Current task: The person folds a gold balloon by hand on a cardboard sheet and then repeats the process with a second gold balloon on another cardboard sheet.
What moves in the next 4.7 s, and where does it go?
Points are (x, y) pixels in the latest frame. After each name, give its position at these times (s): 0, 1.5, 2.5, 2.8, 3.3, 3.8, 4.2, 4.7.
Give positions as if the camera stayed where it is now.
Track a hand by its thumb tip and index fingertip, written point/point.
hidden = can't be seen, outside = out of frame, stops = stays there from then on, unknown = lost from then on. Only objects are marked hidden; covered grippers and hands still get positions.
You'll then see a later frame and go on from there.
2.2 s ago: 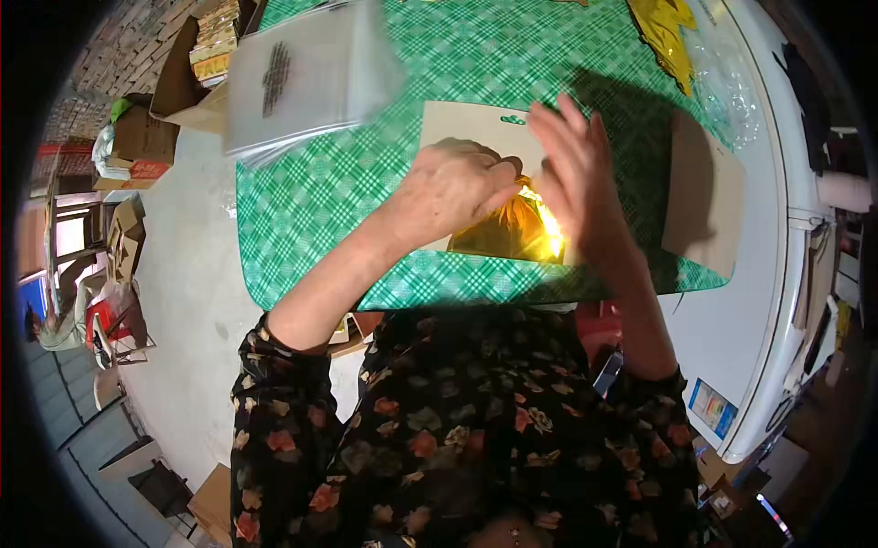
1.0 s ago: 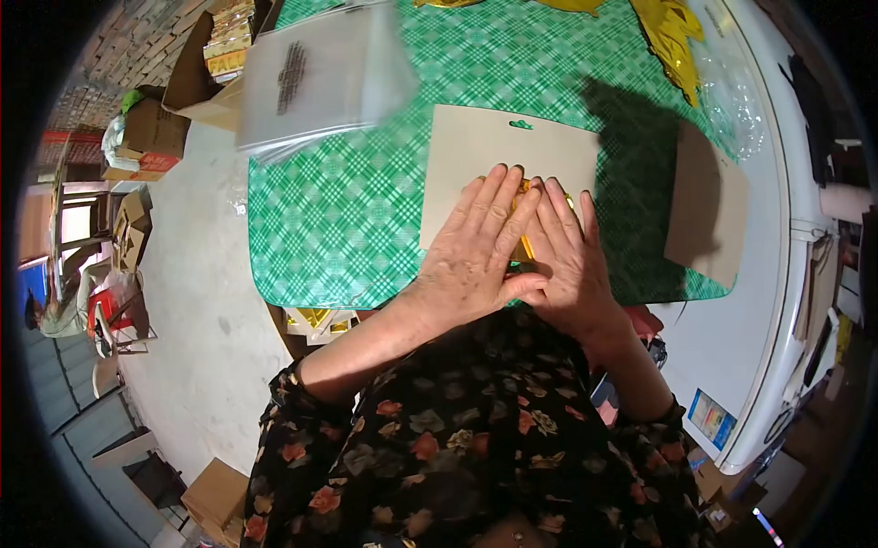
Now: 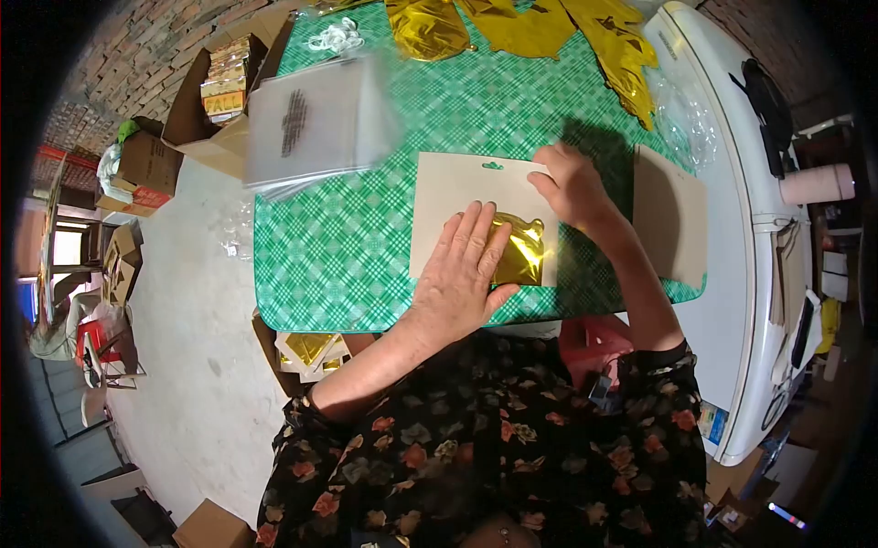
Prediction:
gold foil balloon: (505, 248) (499, 230) (492, 239) (491, 240) (490, 238) (426, 126) (435, 132) (440, 143)
cardboard sheet with hang hole: (486, 219) (542, 115) (542, 115) (542, 115) (542, 115) (533, 116) (506, 202) (500, 202)
left hand: (515, 289)/(504, 222) (499, 269)/(497, 211) (490, 220)/(482, 187) (493, 223)/(484, 197) (496, 232)/(490, 207) (405, 114)/(407, 118) (410, 123)/(417, 127) (415, 132)/(426, 137)
right hand: (532, 179)/(538, 165) (482, 308)/(513, 236) (486, 305)/(512, 235) (486, 304)/(512, 235) (499, 294)/(518, 228) (509, 179)/(520, 139) (493, 282)/(501, 241) (468, 190)/(465, 181)

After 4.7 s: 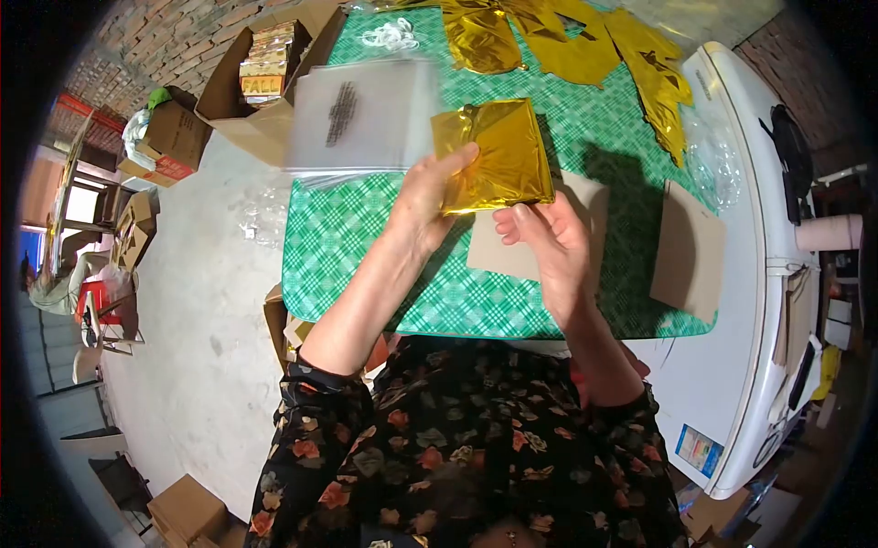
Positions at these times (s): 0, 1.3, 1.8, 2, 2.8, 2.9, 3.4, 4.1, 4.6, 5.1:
gold foil balloon: (492, 156) (422, 117) (412, 115) (408, 115) (516, 133) (525, 134) (541, 230) (541, 228) (544, 228) (535, 229)
small white ribbon coil: hidden hidden hidden (359, 14) (547, 199) (547, 199) hidden hidden hidden hidden
left hand: (470, 143)/(477, 149) (402, 115)/(411, 112) (389, 117)/(397, 117) (387, 116)/(394, 115) (502, 149)/(483, 150) (511, 153)/(488, 155) (527, 259)/(533, 250) (538, 275)/(552, 237) (539, 236)/(546, 190) (533, 236)/(541, 188)
right hand: (517, 206)/(512, 197) (472, 70)/(474, 68) (363, 40)/(367, 33) (353, 12)/(355, 13) (585, 216)/(585, 196) (574, 249)/(574, 229) (575, 270)/(582, 259) (562, 278)/(571, 247) (567, 284)/(575, 250) (511, 241)/(539, 184)

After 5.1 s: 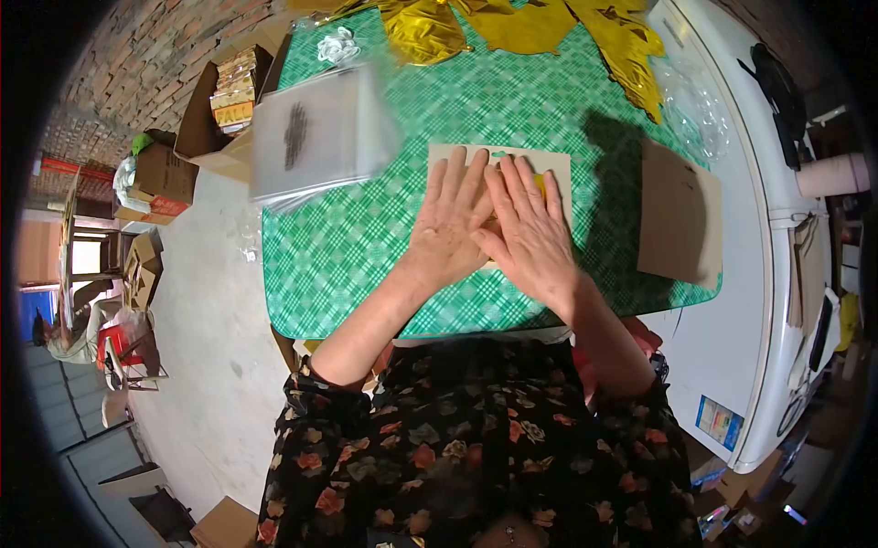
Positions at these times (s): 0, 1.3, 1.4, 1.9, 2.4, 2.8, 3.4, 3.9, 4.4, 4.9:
gold foil balloon: (498, 215) (488, 216) (486, 214) stops
left hand: (500, 222)/(499, 171) (430, 194)/(439, 146) (422, 208)/(435, 170) (427, 221)/(442, 188) (446, 220)/(458, 187) (428, 210)/(437, 175) (436, 207)/(446, 177) (426, 210)/(433, 170) (434, 221)/(440, 165) (436, 224)/(444, 170)
right hand: (474, 232)/(494, 168) (463, 223)/(476, 166) (463, 223)/(475, 165) (466, 220)/(479, 162) (462, 225)/(469, 170) (461, 227)/(468, 167) (460, 228)/(469, 166) (460, 230)/(474, 164) (487, 268)/(477, 196) (491, 265)/(475, 201)

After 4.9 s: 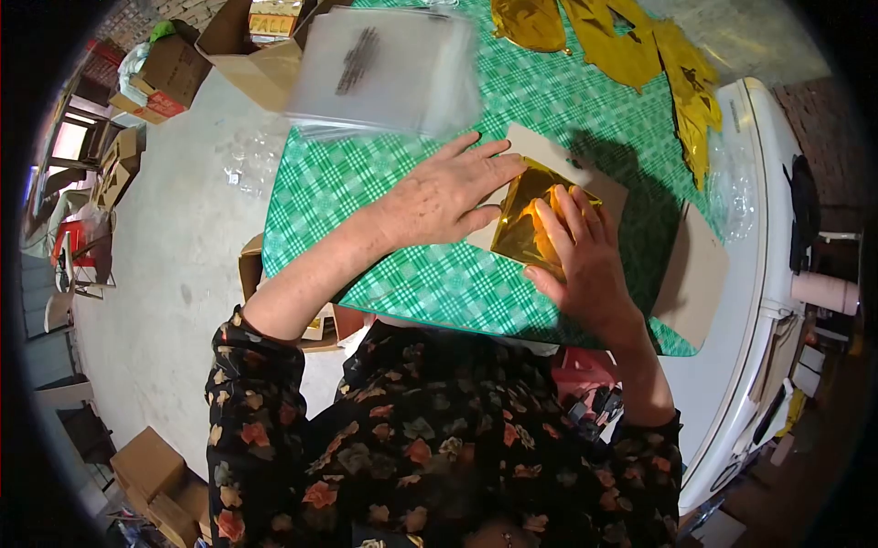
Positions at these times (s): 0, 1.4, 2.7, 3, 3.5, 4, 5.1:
gold foil balloon: (543, 219) (549, 221) (573, 160) (569, 156) (564, 169) (557, 185) (551, 209)
left hand: (495, 212)/(527, 162) (504, 253)/(528, 222) (532, 120)/(543, 85) (509, 163)/(521, 135) (512, 189)/(523, 148) (515, 176)/(522, 144) (534, 262)/(547, 214)
right hand: (530, 270)/(542, 204) (538, 271)/(548, 203) (615, 124)/(613, 116) (601, 98)/(591, 91) (594, 113)/(588, 102) (610, 161)/(612, 153) (594, 199)/(604, 171)

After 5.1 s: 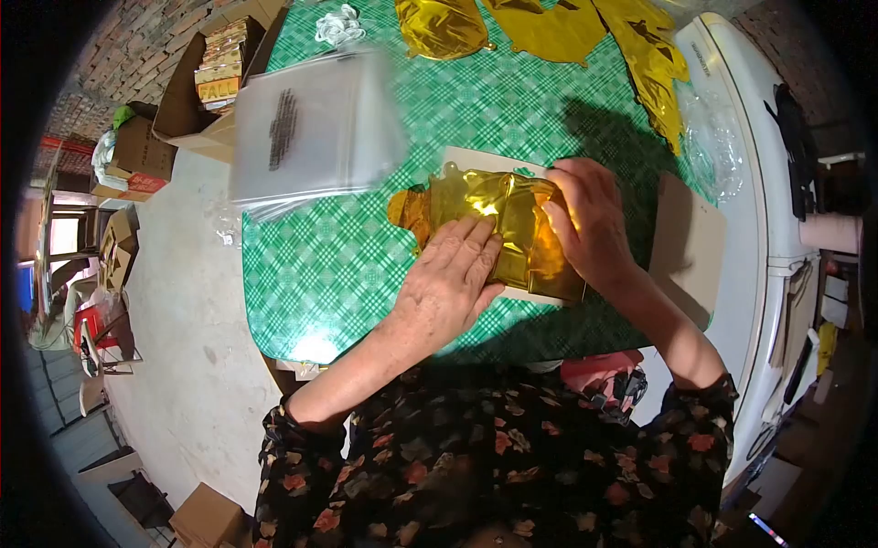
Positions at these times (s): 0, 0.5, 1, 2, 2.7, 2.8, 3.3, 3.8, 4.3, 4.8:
gold foil balloon: (501, 230) (498, 232) (493, 231) (492, 233) (492, 230) (492, 230) (507, 228) (503, 242) (504, 242) (496, 252)
left hand: (495, 289)/(496, 238) (518, 286)/(512, 217) (521, 285)/(511, 215) (521, 285)/(510, 213) (520, 284)/(508, 213) (520, 282)/(510, 210) (498, 227)/(494, 163) (497, 200)/(497, 183) (507, 204)/(507, 194) (501, 207)/(508, 190)
right hand: (547, 206)/(551, 174) (527, 198)/(528, 180) (524, 200)/(524, 190) (518, 199)/(512, 178) (523, 201)/(518, 175) (520, 200)/(519, 172) (556, 204)/(557, 177) (555, 209)/(555, 186) (553, 219)/(553, 192) (552, 220)/(551, 200)

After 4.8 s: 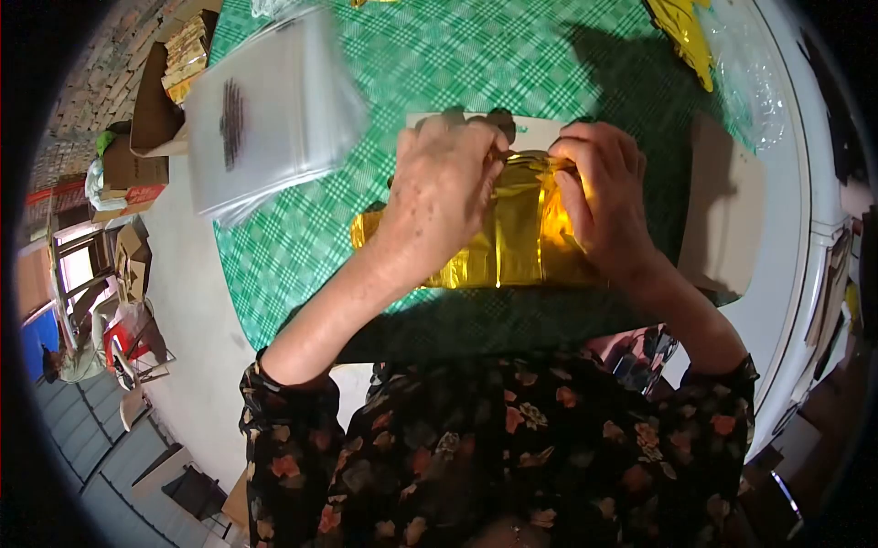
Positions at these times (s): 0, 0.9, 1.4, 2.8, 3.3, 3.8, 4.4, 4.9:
left hand: (494, 167)/(500, 145) (504, 185)/(512, 142) (504, 185)/(507, 131) (496, 198)/(510, 156) (500, 202)/(504, 167) (489, 193)/(493, 178) (478, 186)/(474, 176) (534, 289)/(535, 195)
right hand: (563, 176)/(558, 152) (545, 175)/(549, 161) (542, 179)/(541, 152) (540, 172)/(534, 164) (543, 172)/(534, 162) (521, 191)/(524, 174) (520, 186)/(525, 175) (528, 189)/(522, 171)

